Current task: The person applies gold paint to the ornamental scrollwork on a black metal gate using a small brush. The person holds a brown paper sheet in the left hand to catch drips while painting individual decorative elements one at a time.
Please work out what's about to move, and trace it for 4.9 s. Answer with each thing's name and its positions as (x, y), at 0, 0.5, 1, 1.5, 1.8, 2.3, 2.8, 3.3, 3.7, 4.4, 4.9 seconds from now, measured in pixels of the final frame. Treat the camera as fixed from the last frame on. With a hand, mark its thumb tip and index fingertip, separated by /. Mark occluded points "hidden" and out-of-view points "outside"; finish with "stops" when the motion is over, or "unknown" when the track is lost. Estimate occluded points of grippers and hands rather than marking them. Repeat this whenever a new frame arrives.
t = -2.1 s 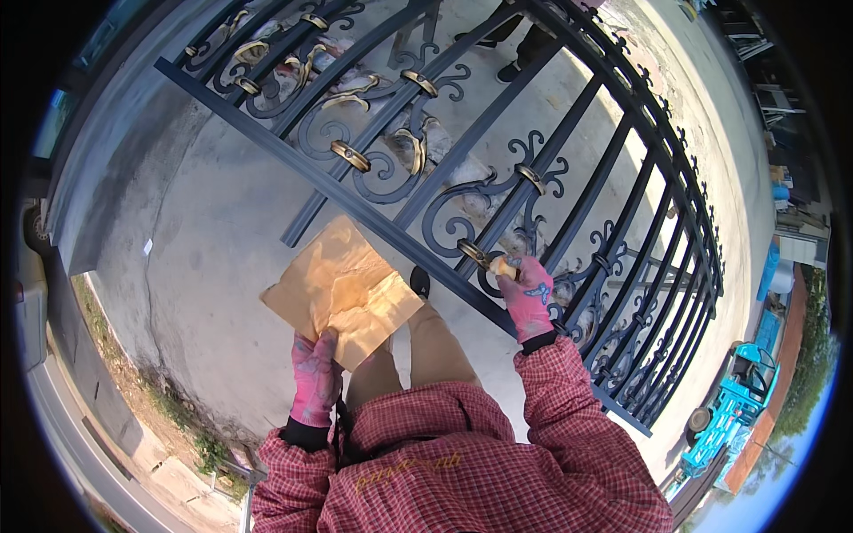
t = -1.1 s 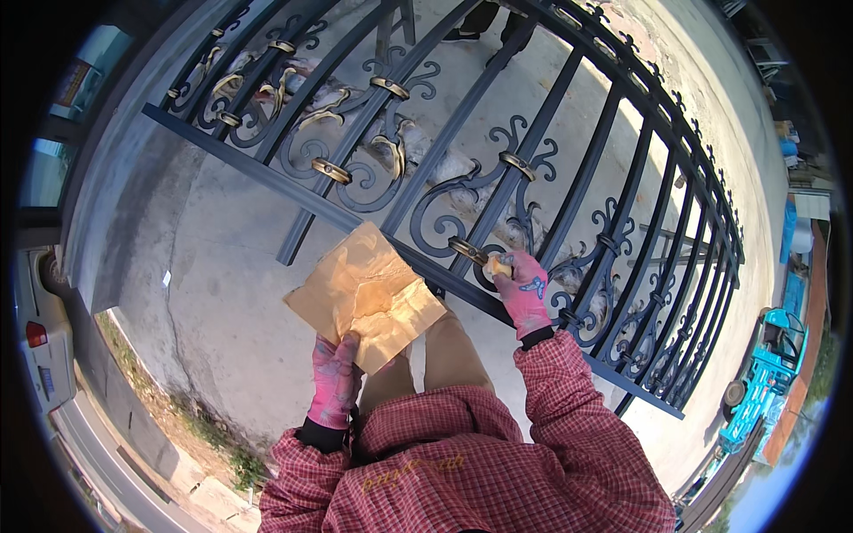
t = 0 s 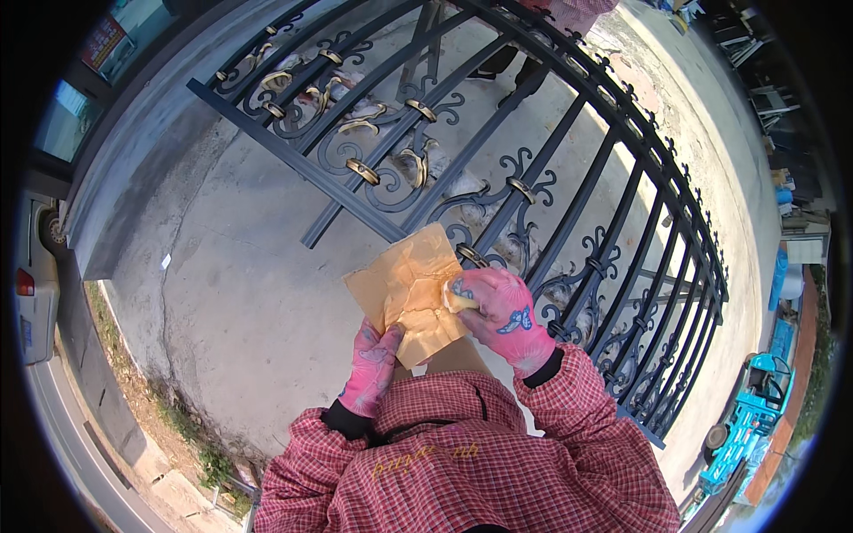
gold-smeared brown paper sheet: (412, 294) (401, 313) (402, 329) (403, 332) (404, 334) (405, 333) (399, 336) (404, 334) (405, 330) (422, 304) (408, 280)
small gold-stained sponge: (458, 297) (540, 231) (532, 221) (529, 229) (536, 228) (520, 252) (516, 269) (511, 234) (512, 240) (509, 233) (451, 269)
left hand: (398, 326)/(393, 302) (397, 351)/(378, 326) (402, 369)/(378, 345) (405, 370)/(379, 348) (406, 372)/(381, 348) (409, 371)/(384, 347) (403, 374)/(377, 353) (411, 372)/(390, 350) (411, 369)/(389, 346) (422, 340)/(404, 319) (405, 314)/(391, 293)
right hand: (465, 313)/(459, 286) (544, 240)/(542, 222) (537, 226)/(533, 210) (533, 234)/(528, 222) (537, 235)/(534, 220) (524, 259)/(518, 248) (520, 262)/(512, 256) (514, 232)/(510, 228) (521, 240)/(512, 236) (515, 248)/(507, 221) (460, 277)/(449, 257)

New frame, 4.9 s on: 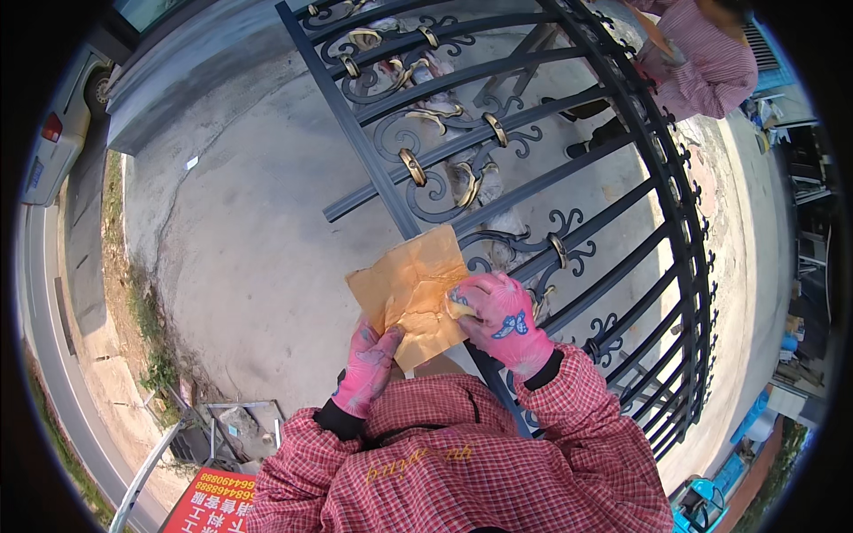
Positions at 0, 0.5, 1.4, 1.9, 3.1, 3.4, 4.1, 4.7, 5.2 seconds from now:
gold-smeared brown paper sheet: (414, 296) (369, 274) (362, 267) stops
small gold-stained sponge: (460, 305) (507, 244) (525, 237) (529, 232) (519, 231) (509, 243) (532, 237) (524, 232) (569, 253)
left hand: (397, 327)/(393, 300) (348, 305)/(346, 282) (345, 298)/(342, 277) (344, 297)/(342, 277) (340, 298)/(338, 278) stops
right hand: (465, 316)/(464, 292) (506, 253)/(511, 234) (516, 246)/(521, 230) (529, 240)/(527, 225) (526, 239)/(521, 223) (518, 251)/(508, 236) (539, 243)/(535, 226) (527, 242)/(525, 224) (567, 262)/(568, 249)

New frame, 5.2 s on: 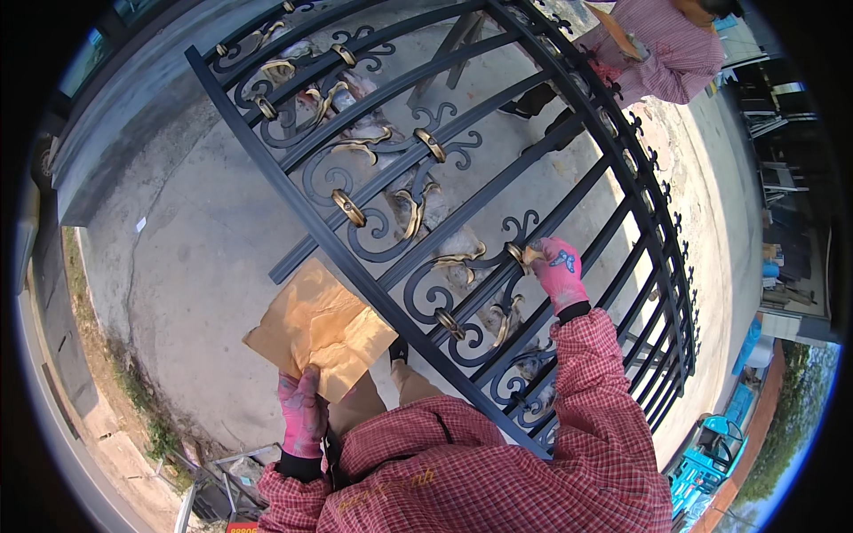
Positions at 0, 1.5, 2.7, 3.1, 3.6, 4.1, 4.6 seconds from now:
gold-smeared brown paper sheet: (320, 329) (394, 351) (456, 436) (444, 432) (439, 421) stops
small gold-stained sponge: (532, 256) (539, 284) (546, 422) (583, 347) (573, 332) stops
left hand: (308, 366)/(298, 341) (383, 384)/(369, 355) (440, 465)/(432, 438) (438, 467)/(421, 439) (434, 459)/(412, 431) (432, 457)/(408, 428) (431, 456)/(407, 426)
right hand: (532, 265)/(530, 252) (540, 294)/(547, 281) (546, 430)/(553, 416) (578, 353)/(583, 340) (573, 337)/(577, 326) (568, 342)/(571, 335) (570, 344)/(573, 331)

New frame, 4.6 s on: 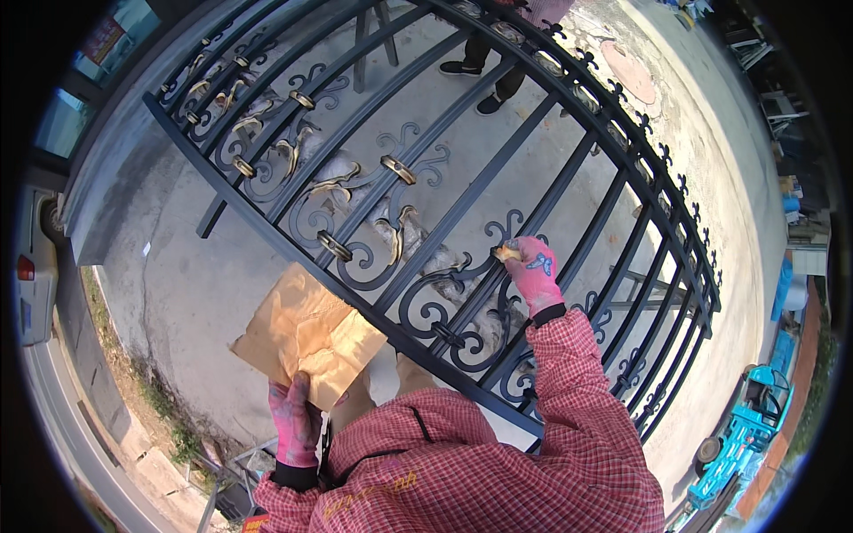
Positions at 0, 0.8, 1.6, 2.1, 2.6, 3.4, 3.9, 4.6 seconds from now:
gold-smeared brown paper sheet: (308, 334) (320, 331) (321, 340) (345, 356) (344, 401) (332, 388) (320, 384) (312, 382)
small gold-stained sponge: (508, 252) (526, 276) (524, 271) (544, 297) (395, 412) (470, 353) (459, 327) (468, 335)
left hand: (298, 374)/(286, 346) (311, 371)/(295, 340) (314, 383)/(297, 351) (334, 398)/(322, 366) (336, 434)/(330, 406) (324, 420)/(318, 393) (316, 416)/(307, 391) (305, 415)/(297, 390)
right hand: (511, 264)/(511, 249) (524, 282)/(525, 269) (522, 278)/(525, 266) (549, 301)/(549, 283) (399, 421)/(399, 400) (465, 361)/(471, 347) (456, 334)/(461, 322) (464, 341)/(469, 328)

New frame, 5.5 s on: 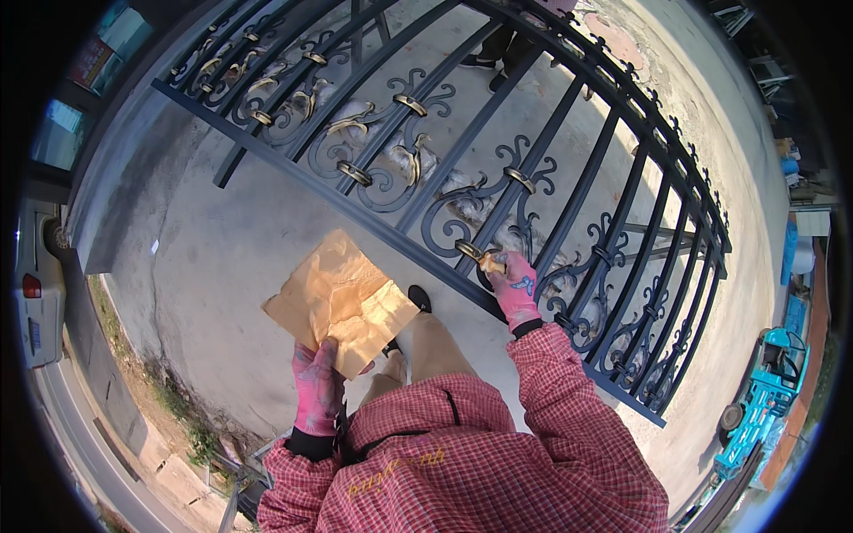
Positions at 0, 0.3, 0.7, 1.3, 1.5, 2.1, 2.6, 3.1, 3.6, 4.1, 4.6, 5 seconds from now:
gold-smeared brown paper sheet: (340, 302) (333, 309) (329, 320) (322, 329) (329, 334) (339, 349) (344, 353) (347, 355) (350, 353) (349, 355) (353, 340) (357, 333)
small gold-stained sponge: (493, 264) (496, 266) (490, 261) (541, 216) (531, 216) (529, 220) (518, 248) (523, 240) (506, 229) (523, 236) (511, 234) (526, 242)
left hand: (327, 338)/(318, 314) (320, 344)/(311, 319) (318, 357)/(308, 329) (319, 370)/(302, 343) (330, 375)/(311, 350) (347, 390)/(323, 366) (353, 395)/(329, 372) (354, 396)/(331, 373) (357, 395)/(335, 372) (357, 397)/(333, 374) (361, 385)/(337, 362) (363, 375)/(339, 351)
right hand: (495, 272)/(497, 256) (498, 272)/(500, 258) (492, 269)/(497, 255) (545, 225)/(544, 210) (537, 219)/(532, 206) (534, 228)/(529, 216) (521, 250)/(515, 246) (528, 243)/(523, 233) (511, 235)/(504, 226) (527, 239)/(519, 233) (516, 241)/(512, 230) (533, 243)/(529, 232)

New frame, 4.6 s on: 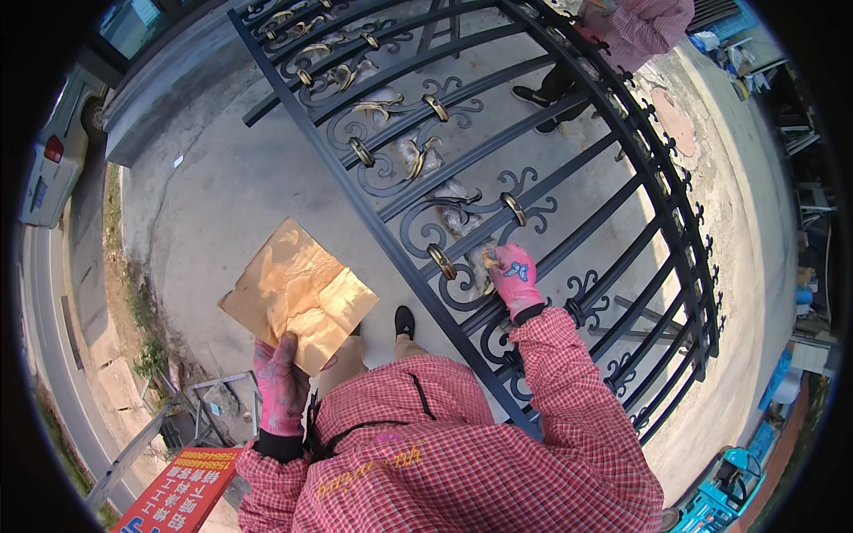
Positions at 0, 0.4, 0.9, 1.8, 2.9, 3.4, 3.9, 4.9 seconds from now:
gold-smeared brown paper sheet: (297, 296) (303, 291) (330, 268) (286, 238) (278, 240) (271, 244) (275, 242) (290, 239)
small gold-stained sponge: (490, 261) (504, 275) (453, 241) (469, 211) (446, 220) (470, 205) (481, 203) (462, 226)
left hand: (285, 337)/(277, 310) (291, 329)/(283, 302) (310, 299)/(313, 277) (266, 265)/(272, 248) (260, 268)/(263, 254) (256, 273)/(257, 258) (259, 271)/(259, 259) (272, 268)/(270, 255)
right hand: (493, 270)/(494, 258) (510, 278)/(510, 266) (452, 257)/(460, 226) (464, 224)/(472, 206) (446, 225)/(454, 212) (471, 210)/(478, 196) (487, 206)/(484, 192) (473, 231)/(464, 228)

